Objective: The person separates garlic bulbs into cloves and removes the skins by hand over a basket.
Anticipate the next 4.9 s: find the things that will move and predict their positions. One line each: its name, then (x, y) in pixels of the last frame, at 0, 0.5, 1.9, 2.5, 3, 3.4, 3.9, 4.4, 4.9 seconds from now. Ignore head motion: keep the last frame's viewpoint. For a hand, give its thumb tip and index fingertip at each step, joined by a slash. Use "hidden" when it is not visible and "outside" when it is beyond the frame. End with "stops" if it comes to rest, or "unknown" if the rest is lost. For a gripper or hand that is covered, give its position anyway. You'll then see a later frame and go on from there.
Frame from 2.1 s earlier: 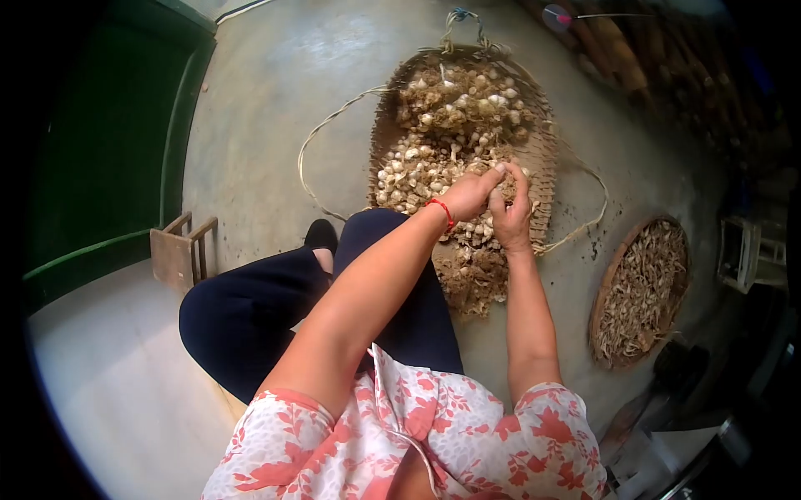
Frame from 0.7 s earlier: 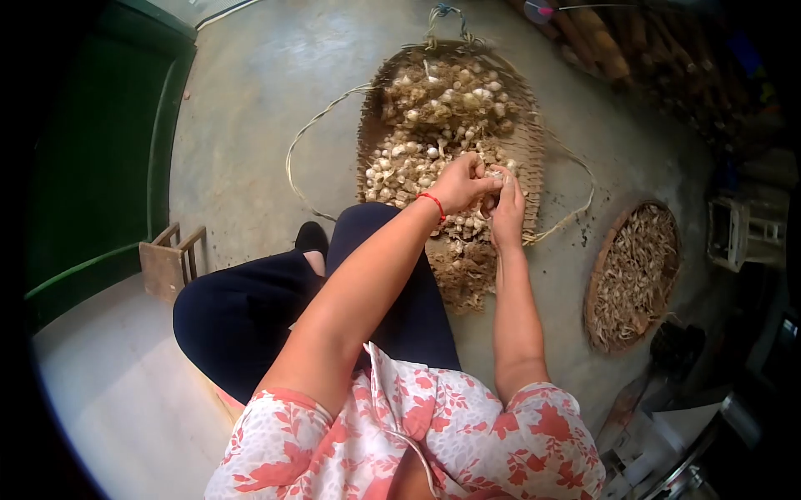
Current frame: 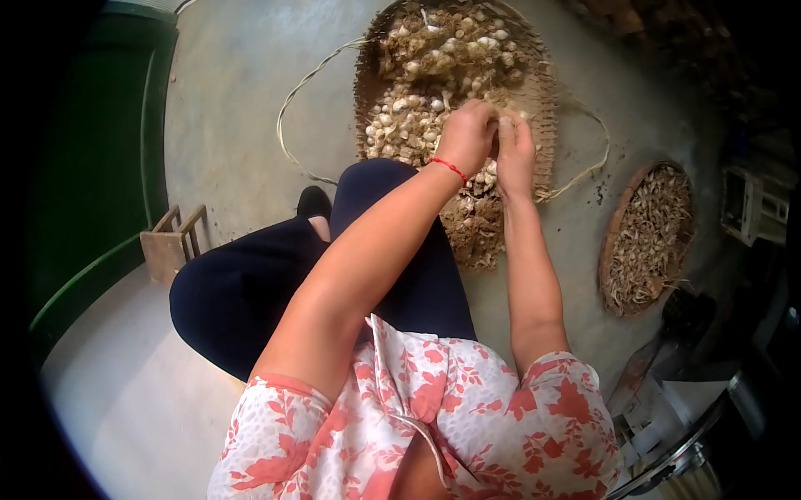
garlic bulb with dry skin: hidden hidden (517, 73) (488, 112) (506, 150) (505, 135) (509, 178) hidden hidden
left hand: (491, 121)/(493, 115) (486, 127)/(485, 123) (426, 103)/(413, 106) (470, 100)/(471, 127) (511, 135)/(493, 163) (408, 90)/(407, 115) (436, 97)/(437, 114) (440, 105)/(441, 116) (452, 109)/(453, 117)
right hand: (504, 119)/(501, 109) (496, 130)/(505, 108) (509, 79)/(521, 63) (482, 121)/(488, 104) (513, 143)/(499, 147) (513, 127)/(501, 120) (516, 172)/(510, 163) (487, 108)/(493, 83) (479, 115)/(482, 110)

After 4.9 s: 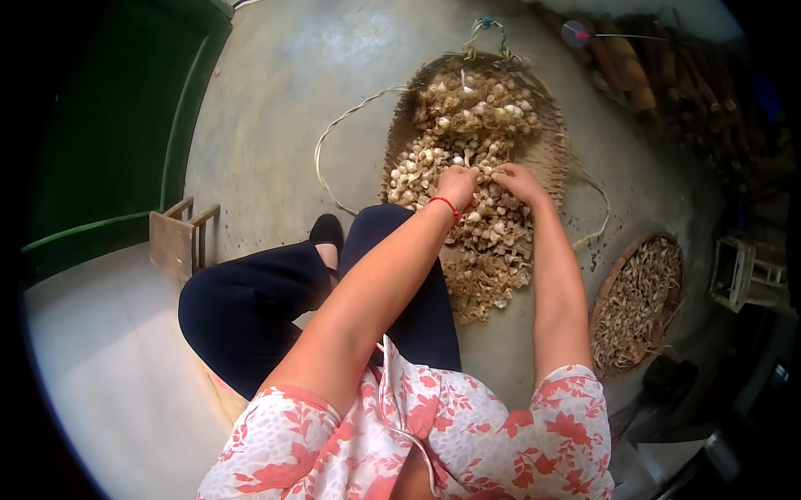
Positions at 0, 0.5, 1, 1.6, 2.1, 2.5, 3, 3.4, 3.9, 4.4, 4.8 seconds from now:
garlic bulb with dry skin: (496, 174) (516, 186) (511, 188) (523, 188) (515, 197) (510, 185) (516, 213) hidden hidden hidden hidden
garlic bulb with dry skin: hidden hidden hidden hidden hidden hidden hidden (502, 159) (509, 182) hidden hidden
left hand: (474, 168)/(473, 175) (476, 170)/(475, 175) (506, 172)/(500, 185) (526, 176)/(510, 203) (509, 177)/(508, 202) (501, 180)/(495, 179) (459, 160)/(444, 158) (472, 158)/(469, 165) (514, 182)/(497, 202) (479, 178)/(472, 194) (434, 162)/(410, 161)
right hand: (495, 177)/(498, 172) (509, 184)/(510, 183) (506, 193)/(513, 181) (531, 184)/(521, 178) (524, 185)/(512, 186) (508, 191)/(511, 181) (509, 220)/(511, 210) (507, 160)/(504, 157) (509, 183)/(507, 183) (497, 228)/(497, 238) (471, 164)/(477, 156)

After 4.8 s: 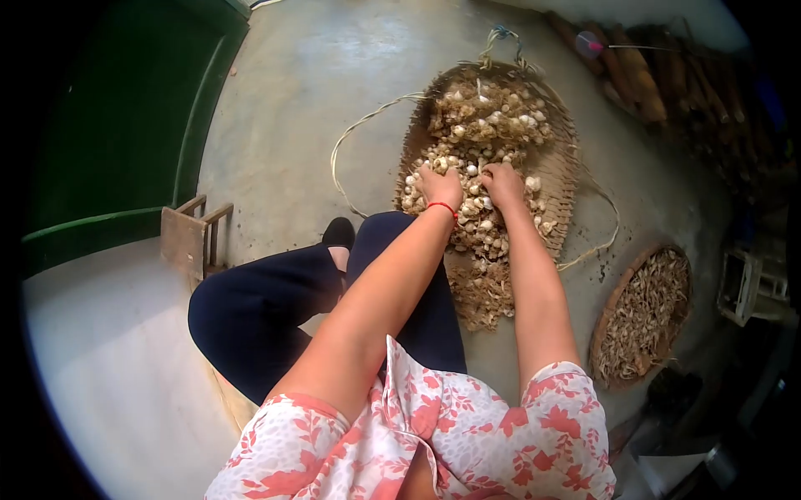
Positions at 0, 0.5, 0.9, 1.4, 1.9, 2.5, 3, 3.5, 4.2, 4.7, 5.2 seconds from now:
garlic cluster with dry husks: (487, 175) (519, 186) (521, 196) (524, 199) (524, 198) (517, 221) (510, 217) hidden hidden hidden hidden
garlic cluster with dry husks: hidden hidden hidden hidden hidden hidden hidden (544, 165) (532, 199) (538, 201) (522, 203)
left hand: (449, 170)/(425, 168) (509, 168)/(509, 184) (521, 179)/(521, 193) (518, 174)/(519, 186) (528, 188)/(524, 194) (513, 211)/(511, 213) (500, 221)/(497, 226) (467, 190)/(460, 169) (521, 192)/(520, 177) (531, 193)/(523, 196) (526, 187)/(519, 206)
right hand: (485, 173)/(490, 165) (508, 191)/(520, 178) (531, 190)/(526, 181) (549, 188)/(531, 181) (523, 198)/(519, 197) (526, 220)/(522, 217) (517, 216)/(516, 213) (537, 165)/(546, 156) (542, 200)/(537, 184) (535, 206)/(543, 191) (509, 207)/(524, 196)

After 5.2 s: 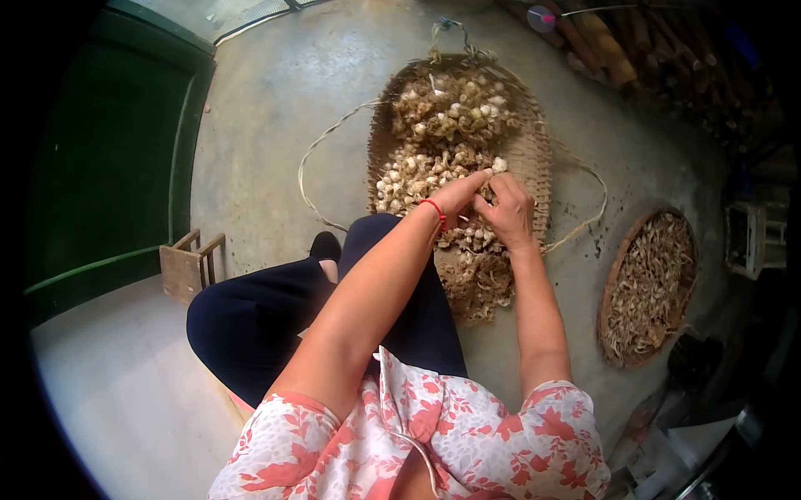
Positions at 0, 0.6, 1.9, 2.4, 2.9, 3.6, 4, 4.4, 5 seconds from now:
garlic cluster with dry husks: (487, 187) (496, 179) (502, 178) (502, 187) (509, 198) (506, 237) hidden hidden hidden
left hand: (488, 171)/(486, 192) (489, 163)/(485, 191) (488, 166)/(486, 167) (499, 187)/(491, 180) (508, 198)/(497, 199) (507, 241)/(484, 250) (438, 213)/(431, 215) (429, 192)/(425, 176) (442, 235)/(446, 231)
right hand: (474, 194)/(488, 181) (507, 169)/(488, 177) (509, 167)/(493, 177) (515, 171)/(502, 183) (521, 175)/(508, 171) (520, 214)/(501, 210) (504, 273)/(514, 273) (462, 242)/(472, 247) (466, 160)/(465, 140)

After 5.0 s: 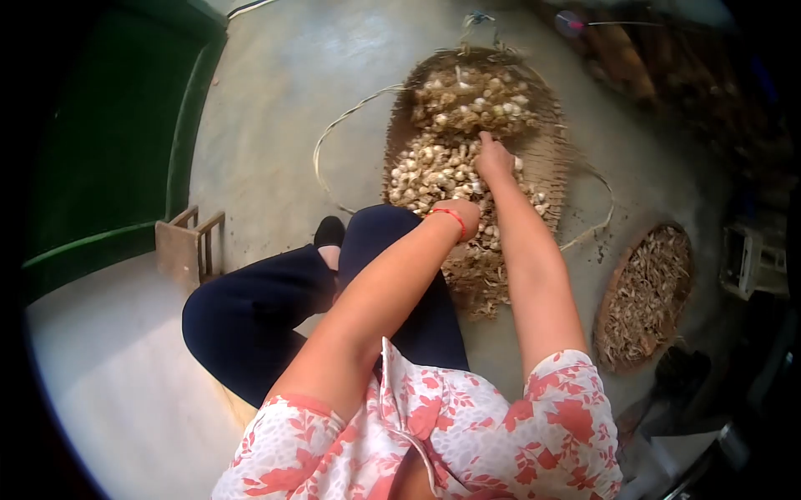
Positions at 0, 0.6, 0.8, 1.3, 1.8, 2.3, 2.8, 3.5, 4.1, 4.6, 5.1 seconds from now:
garlic cluster with dry husks: hidden (492, 113) (493, 151) (501, 163) (504, 156) (527, 160) (524, 172) (522, 173) (515, 179) (537, 201) hidden
left hand: (456, 230)/(460, 226) (498, 144)/(483, 150) (492, 139)/(483, 158) (494, 147)/(493, 166) (497, 140)/(497, 156) (512, 154)/(510, 173) (518, 166)/(518, 181) (508, 167)/(507, 161) (505, 178)/(505, 166) (500, 169)/(501, 168) (427, 155)/(404, 153)
right hand: (483, 156)/(484, 135) (496, 108)/(506, 118) (496, 144)/(505, 152) (512, 153)/(501, 154) (508, 147)/(510, 145) (541, 153)/(537, 147) (548, 154)/(531, 150) (530, 172)/(527, 159) (513, 179)/(510, 171) (543, 196)/(540, 187) (503, 161)/(509, 153)

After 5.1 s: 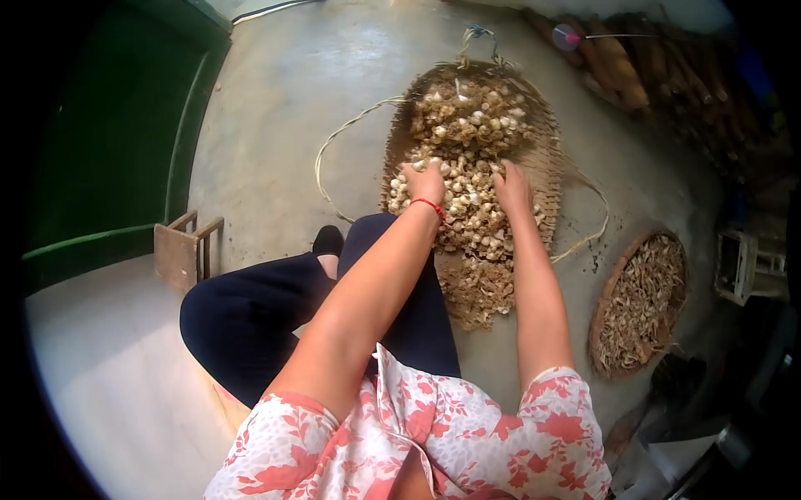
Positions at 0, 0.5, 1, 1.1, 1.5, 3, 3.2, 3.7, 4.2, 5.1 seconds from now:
garlic cluster with dry husks: hidden (491, 164) (506, 178) (502, 177) (509, 178) (511, 210) (505, 209) (521, 197) (516, 202) (506, 202)
left hand: (426, 165)/(403, 163) (465, 172)/(465, 170) (482, 171)/(481, 173) (497, 175)/(495, 175) (511, 176)/(510, 183) (512, 207)/(507, 219) (508, 200)/(503, 211) (509, 178)/(512, 186) (516, 179)/(514, 195) (500, 178)/(500, 191)
right hand: (499, 172)/(505, 164) (492, 165)/(495, 152) (517, 171)/(513, 168) (514, 179)/(510, 174) (506, 193)/(514, 192) (515, 221)/(520, 216) (505, 217)/(512, 216) (548, 189)/(537, 182) (517, 192)/(512, 189) (507, 205)/(512, 192)

